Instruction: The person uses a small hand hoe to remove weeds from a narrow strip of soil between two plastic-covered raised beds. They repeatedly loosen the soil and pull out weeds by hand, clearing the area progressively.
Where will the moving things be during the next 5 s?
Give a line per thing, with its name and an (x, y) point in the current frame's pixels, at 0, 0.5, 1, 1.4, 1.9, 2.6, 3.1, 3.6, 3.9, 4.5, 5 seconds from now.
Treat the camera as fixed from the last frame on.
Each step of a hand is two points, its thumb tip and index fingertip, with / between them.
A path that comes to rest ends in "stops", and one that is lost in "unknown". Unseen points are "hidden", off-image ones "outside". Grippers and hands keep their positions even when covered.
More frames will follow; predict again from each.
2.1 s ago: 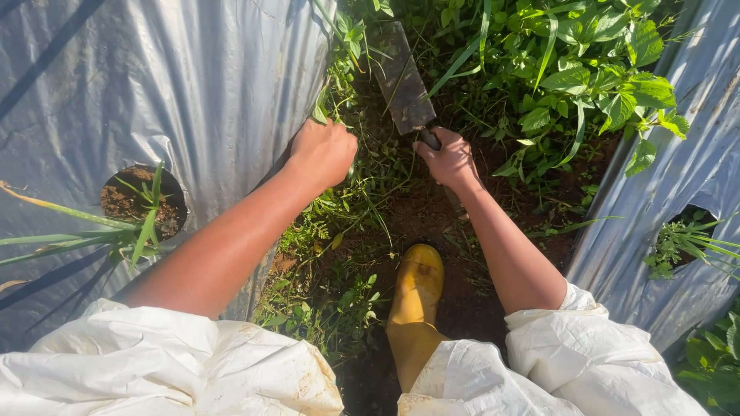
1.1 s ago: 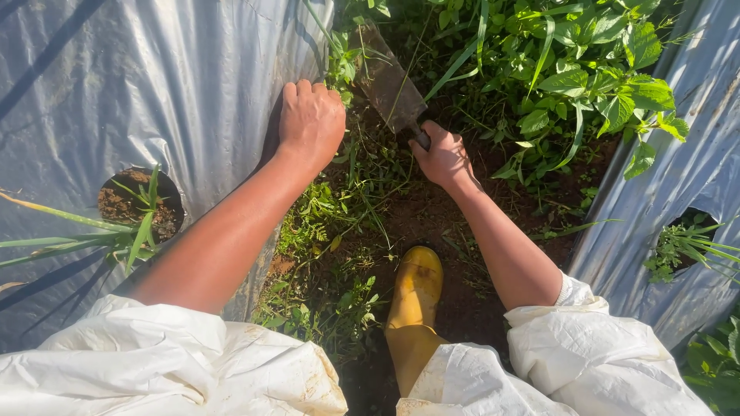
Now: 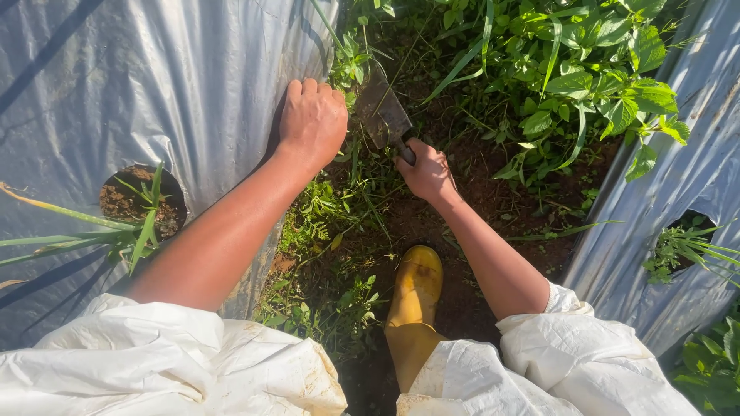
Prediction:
hand hoe with flat rectangular blade: (388, 121) (413, 125) (412, 135) (377, 133) (341, 119) (345, 138) (343, 141) (353, 138) (357, 141) (355, 142) (352, 133)
left hand: (325, 107)/(326, 112) (340, 121)/(339, 123) (345, 191)/(331, 192) (319, 62)/(307, 57) (278, 67)/(294, 48) (274, 67)/(292, 41) (271, 66)/(292, 41) (266, 66)/(288, 41) (264, 63)/(286, 40) stops
right hand: (397, 160)/(409, 165) (417, 160)/(416, 163) (416, 167)/(413, 169) (383, 155)/(380, 179) (347, 149)/(347, 170) (351, 157)/(352, 179) (352, 164)/(354, 188) (355, 176)/(356, 196) (360, 176)/(359, 198) (362, 175)/(365, 197) (368, 159)/(374, 164)

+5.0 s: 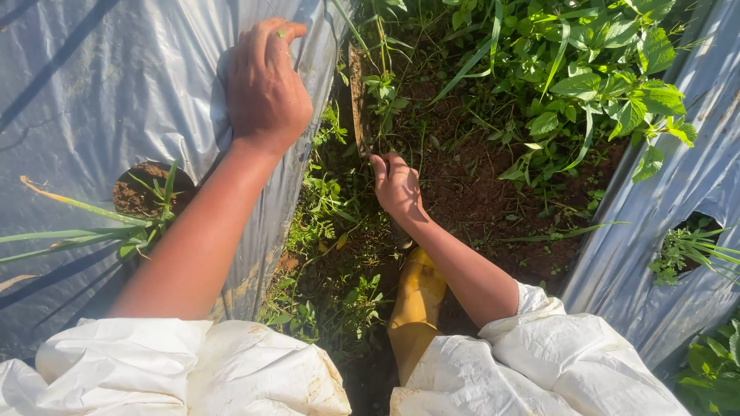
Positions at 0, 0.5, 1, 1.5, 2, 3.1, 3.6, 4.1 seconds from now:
hand hoe with flat rectangular blade: (360, 133) (377, 131) (393, 127) (398, 138) (403, 135) (385, 152) (451, 134) (442, 145)
tangle of small grassy weeds: (339, 199) (339, 199) (339, 199) (339, 199) (339, 199) (339, 199) (389, 185) (406, 167)
left hand: (277, 63)/(298, 34) (276, 60)/(296, 34) (322, 82)/(323, 79) (326, 127)/(323, 135) (328, 128)/(328, 140) (337, 179)/(333, 186) (355, 204)/(363, 172) (383, 153)/(380, 141)
right hand: (375, 159)/(381, 164) (391, 154)/(403, 159) (408, 152)/(422, 160) (399, 173)/(398, 176) (413, 175)/(412, 175) (398, 187)/(403, 188) (443, 157)/(443, 176) (439, 175)/(436, 186)

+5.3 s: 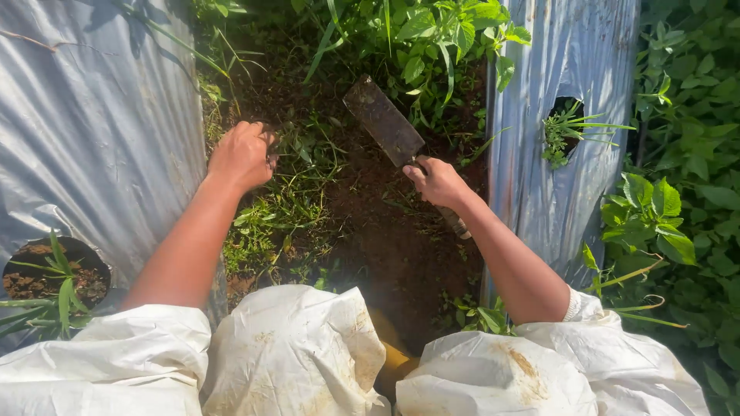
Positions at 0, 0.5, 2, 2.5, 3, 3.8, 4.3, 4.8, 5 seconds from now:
hand hoe with flat rectangular blade: (395, 136) (356, 145) (328, 147) (317, 152) (359, 139) (392, 149) (409, 179) (439, 188) (457, 167)
tangle of small grassy weeds: (291, 179) (309, 199) hidden hidden hidden hidden hidden hidden hidden
left hand: (272, 161)/(264, 150) (311, 214)/(297, 183) unknown
right hand: (409, 168)/(414, 176) (371, 164)/(376, 166) (351, 176)/(355, 174) (339, 169)/(345, 167) (372, 153)/(371, 172) (404, 172)/(401, 177) (413, 208)/(412, 205) (443, 223)/(439, 227) (456, 200)/(450, 211)

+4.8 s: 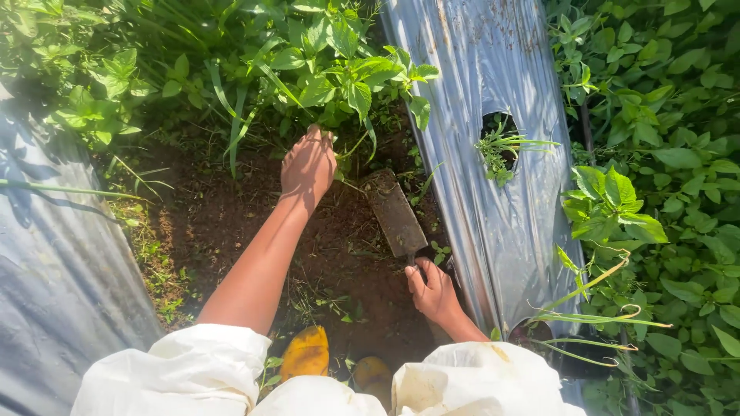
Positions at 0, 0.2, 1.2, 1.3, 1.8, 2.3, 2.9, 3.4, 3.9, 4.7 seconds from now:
hand hoe with flat rectangular blade: (401, 231) (411, 211) (367, 182) (373, 178) (379, 174) (376, 171) (381, 166) (378, 161) (369, 165) (379, 166)
left hand: (346, 159)/(341, 158) (348, 164)/(343, 163) (314, 165)/(302, 168) (321, 167)/(312, 173) (323, 185)/(299, 169) (318, 190)/(309, 185) (316, 182)/(312, 179) (321, 182)/(310, 170) (337, 146)/(360, 115) (302, 163)/(300, 164)
right hand: (413, 266)/(412, 269) (418, 245)/(415, 255) (372, 208)/(364, 214) (376, 207)/(367, 213) (377, 207)/(376, 207) (377, 203)/(370, 211) (376, 193)/(367, 200) (373, 192)/(366, 200) (366, 189)/(363, 199) (385, 191)/(380, 202)

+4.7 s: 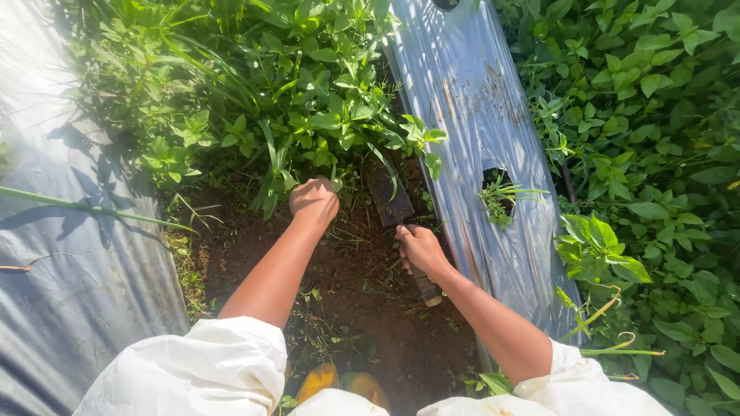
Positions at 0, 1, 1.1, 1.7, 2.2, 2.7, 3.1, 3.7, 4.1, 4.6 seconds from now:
hand hoe with flat rectangular blade: (394, 206) (386, 206) (390, 202) (380, 208) (375, 204) (379, 204) (384, 198) (377, 205) (390, 196) (387, 198)
broad-leaved weed sprig: (303, 185) (296, 216) (296, 216) (296, 217) (298, 213) (298, 214) (293, 223) (295, 220) (299, 223) (292, 222)
left hand: (320, 205)/(318, 205) (317, 230)/(309, 225) (315, 231)/(307, 227) (310, 225)/(303, 226) (318, 226)/(312, 227) (314, 229)/(314, 227) (306, 245)/(311, 230) (309, 240)/(315, 228) (306, 240)/(311, 228) (310, 238)/(308, 250)
right hand: (400, 227)/(394, 237) (386, 232)/(385, 233) (386, 233)/(382, 235) (380, 235)/(380, 239) (377, 230)/(381, 232) (378, 226)/(385, 229) (378, 222)/(381, 234) (370, 232)/(376, 234) (380, 229)/(388, 229) (383, 232)/(381, 239)

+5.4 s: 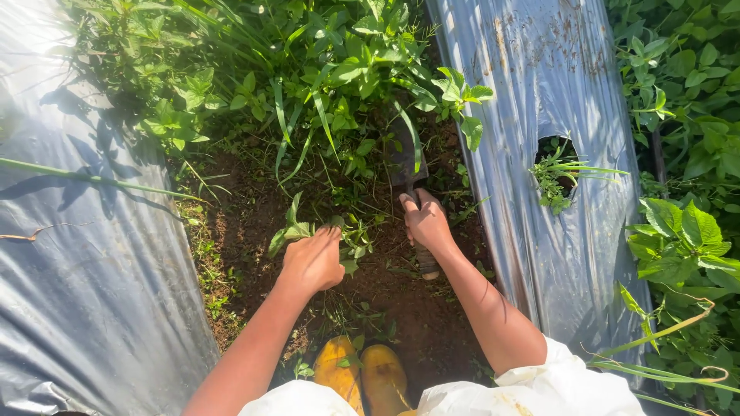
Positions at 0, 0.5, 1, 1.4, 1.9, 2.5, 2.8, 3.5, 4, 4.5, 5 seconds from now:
hand hoe with flat rectangular blade: (406, 168) (395, 173) (392, 177) (399, 177) (390, 177) (393, 176) (402, 175) (414, 183) (400, 187) (417, 180) (410, 177)
broad-leaved weed sprig: (318, 235) (324, 238) (325, 236) (338, 240) (365, 268) (361, 272) stops
left hand: (337, 266)/(334, 233) (346, 281)/(337, 249) (352, 278)/(340, 246) (359, 279)/(351, 256) (367, 294)/(360, 277) (349, 203)/(350, 187) (336, 199)/(329, 178) (339, 200)/(340, 196) (336, 209)/(335, 207) (332, 212)/(329, 210) (330, 212)/(330, 211)
right hand: (403, 203)/(403, 207) (396, 207)/(398, 206) (399, 210)/(397, 216) (397, 214)/(396, 216) (396, 212)/(398, 211) (390, 213)/(393, 212) (398, 213)/(396, 217) (418, 217)/(418, 218) (404, 223)/(409, 222) (414, 222)/(410, 234) (406, 217)/(407, 217)

